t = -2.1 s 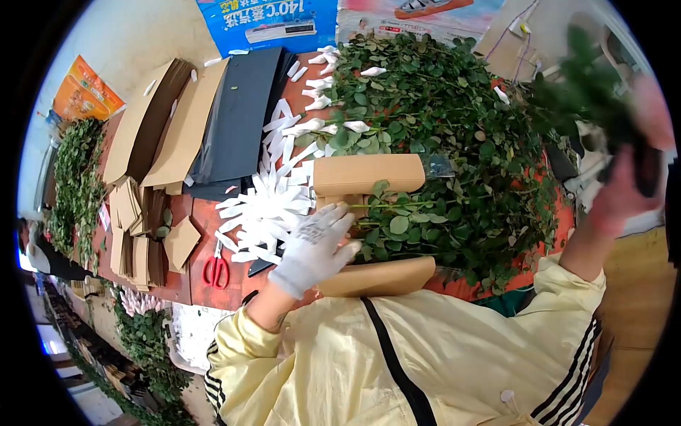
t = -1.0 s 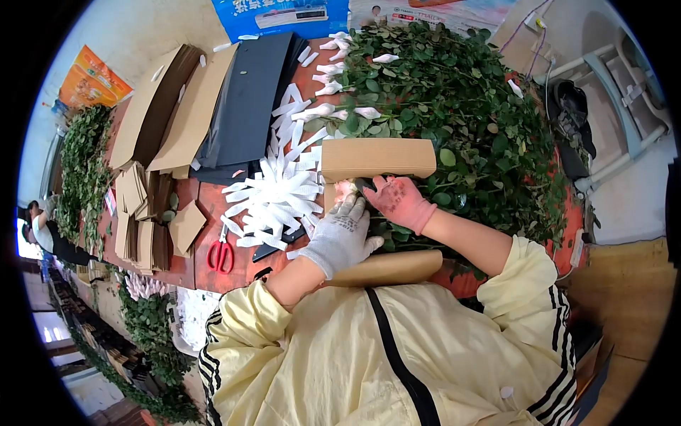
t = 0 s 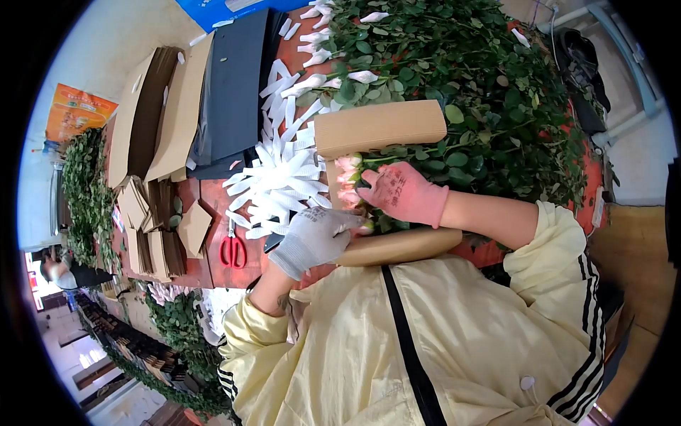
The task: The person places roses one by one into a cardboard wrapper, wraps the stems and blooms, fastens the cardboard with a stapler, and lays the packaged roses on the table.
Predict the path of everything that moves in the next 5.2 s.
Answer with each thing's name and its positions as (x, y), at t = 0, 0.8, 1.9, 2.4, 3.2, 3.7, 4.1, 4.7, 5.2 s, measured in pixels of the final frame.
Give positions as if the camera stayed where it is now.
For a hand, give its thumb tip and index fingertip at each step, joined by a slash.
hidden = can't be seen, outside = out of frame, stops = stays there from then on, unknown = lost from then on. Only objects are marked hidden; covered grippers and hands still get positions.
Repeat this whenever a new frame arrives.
bunch of bare pink roses: (362, 192) (365, 190) (352, 188) (351, 182) (362, 193) (364, 195) (365, 196) (363, 171) (365, 193)
left hand: (347, 231)/(358, 221) (337, 221)/(355, 211) (380, 260)/(366, 230) (379, 252)/(361, 222) (334, 215)/(323, 171) (341, 225)/(335, 164) (346, 229)/(336, 165) (362, 213)/(351, 178) (326, 205)/(319, 173)
right hand: (378, 200)/(370, 191) (389, 222)/(388, 210) (377, 215)/(375, 201) (382, 215)/(376, 202) (383, 193)/(378, 184) (383, 190)/(384, 188) (386, 195)/(382, 188) (384, 192)/(383, 187) (382, 169)/(383, 163)

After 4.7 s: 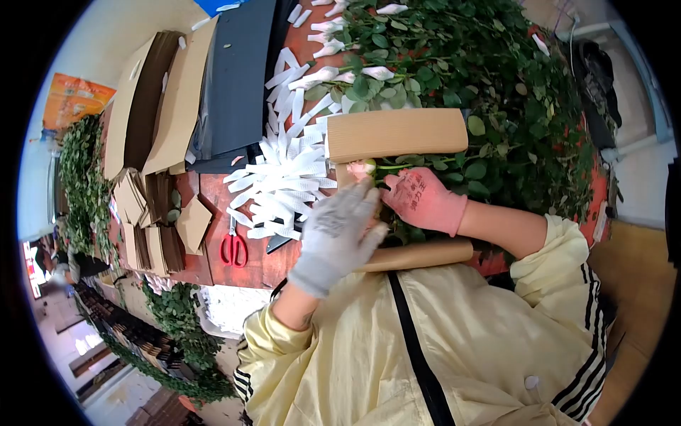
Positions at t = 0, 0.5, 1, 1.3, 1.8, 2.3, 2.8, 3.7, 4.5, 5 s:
bunch of bare pink roses: (378, 181) (378, 204) (364, 202) (369, 201) (372, 203) (375, 203) (388, 211) hidden hidden hidden
corrugated cardboard wrapper: (397, 149) (397, 149) (397, 149) (397, 149) (397, 149) (397, 149) (397, 149) (392, 197) (394, 187) (396, 185)
left hand: (376, 228)/(365, 189) (337, 214)/(329, 180) (349, 232)/(335, 178) (339, 224)/(327, 180) (320, 225)/(309, 185) (340, 222)/(340, 191) (337, 246)/(338, 219) (336, 225)/(301, 181) (278, 183)/(266, 167) (193, 228)/(182, 215)
right hand: (397, 203)/(396, 197) (396, 178)/(398, 171) (393, 177)/(384, 162) (402, 177)/(389, 164) (402, 176)/(392, 161) (391, 178)/(387, 163) (424, 194)/(425, 168) (441, 175)/(428, 158) (390, 219)/(384, 181) (389, 219)/(382, 181)

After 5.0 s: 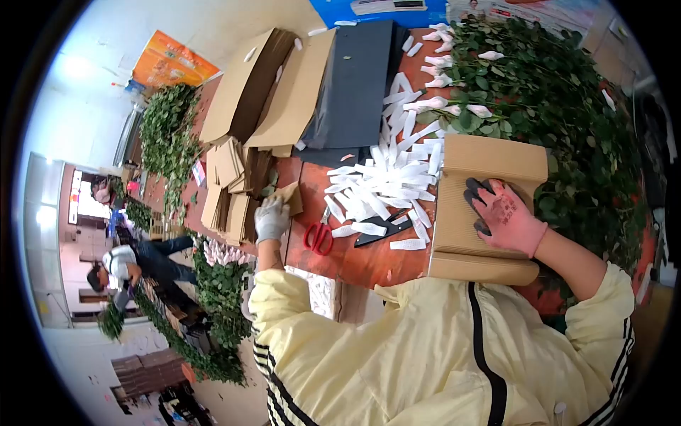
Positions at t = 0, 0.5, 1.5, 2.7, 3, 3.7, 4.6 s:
corrugated cardboard wrapper: (484, 208) (498, 217) (488, 209) stops
small cardboard piece: (285, 198) (467, 215) (473, 218) stops
black stapler: (381, 228) (381, 228) (381, 228) (389, 213) (378, 202) (385, 177) (407, 168)
left hand: (286, 206)/(278, 192) (455, 205)/(457, 208) (458, 226)/(443, 200) (385, 215)/(387, 199) (387, 232)/(405, 227) (367, 176)/(362, 156) (399, 170)/(378, 151)
right hand: (477, 232)/(477, 198) (494, 210)/(482, 188) (491, 199)/(496, 197) (482, 233)/(481, 219) (486, 231)/(482, 220) (480, 237)/(476, 221) (482, 236)/(477, 221)

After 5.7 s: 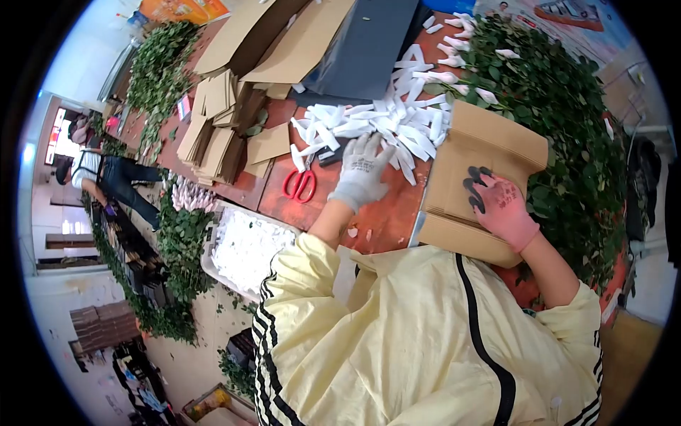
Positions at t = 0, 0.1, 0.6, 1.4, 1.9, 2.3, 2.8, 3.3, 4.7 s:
bunch of roses in white net sleeves: hidden hidden hidden (491, 97) (491, 97) (491, 97) (495, 97) (583, 35) (484, 79)
pile of white foam net sleeves: (372, 125) (436, 113) stops
left hand: (380, 178)/(388, 149) (370, 190)/(372, 167) (325, 162)/(315, 145) (267, 120)/(265, 105) (463, 205)/(467, 180) (468, 234)/(470, 207) (458, 106)/(465, 91) (454, 76)/(451, 68) (461, 69)/(460, 68)
right hand: (476, 206)/(473, 185) (476, 206)/(474, 186) (476, 206)/(471, 184) (473, 206)/(471, 186) (469, 216)/(468, 194) (483, 215)/(475, 196) (509, 102)/(507, 97) (577, 52)/(574, 38) (512, 89)/(498, 72)

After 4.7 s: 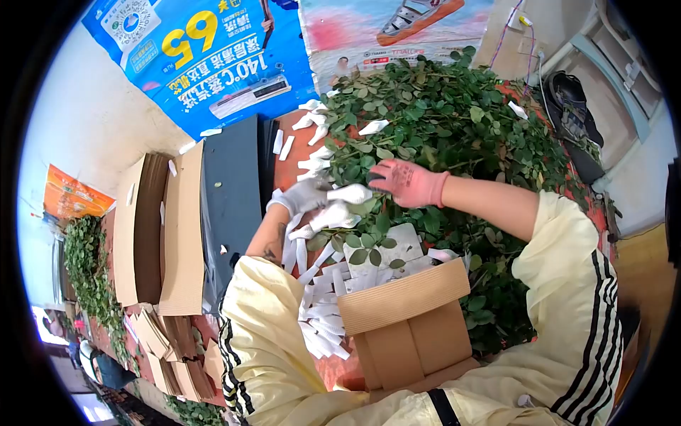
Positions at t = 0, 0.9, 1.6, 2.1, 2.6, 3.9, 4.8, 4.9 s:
bunch of roses in white net sleeves: (360, 198) (401, 190) (391, 93) (577, 42) (541, 72) (477, 58) (464, 136) (449, 150)
left hand: (331, 202)/(330, 195) (326, 175)/(319, 154) (297, 157)/(294, 147) (346, 196)/(338, 190) (324, 156)/(321, 152) (354, 216)/(355, 189) (335, 191)/(335, 179) (324, 191)/(325, 176)
right hand: (395, 193)/(370, 181) (444, 183)/(416, 158) (435, 125)/(417, 91) (593, 43)/(591, 36) (583, 78)/(568, 45) (502, 74)/(495, 52) (498, 139)/(476, 98) (479, 148)/(456, 112)

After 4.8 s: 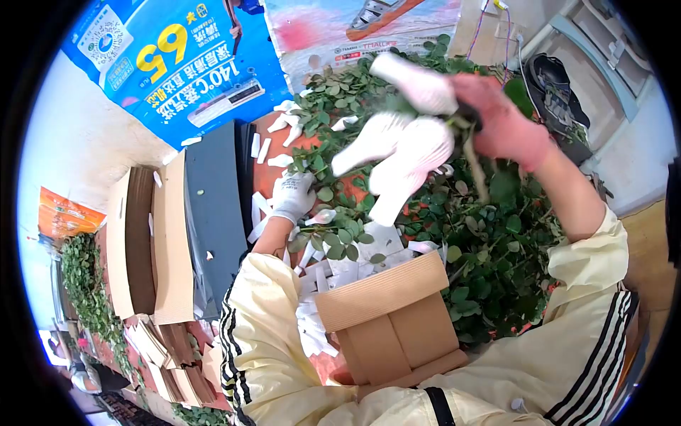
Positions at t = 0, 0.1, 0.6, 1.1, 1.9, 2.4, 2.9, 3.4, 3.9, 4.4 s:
bunch of roses in white net sleeves: (426, 126) (411, 141) (531, 23) (530, 43) (517, 75) (564, 62) (307, 223) (565, 103) hidden (382, 361)
left hand: (311, 191)/(311, 178) (300, 192)/(301, 176) (311, 204)/(309, 195) (320, 185)/(311, 182) (265, 177)/(265, 163) (279, 175)/(271, 175) (284, 206)/(298, 198) (266, 353)/(302, 302) (350, 422)/(349, 391) (318, 406)/(305, 390)
right hand: (465, 125)/(437, 85) (445, 137)/(416, 101) (531, 59)/(535, 27) (531, 72)/(537, 37) (519, 90)/(519, 60) (547, 89)/(539, 57) (372, 203)/(332, 172) (606, 102)/(601, 77) unknown

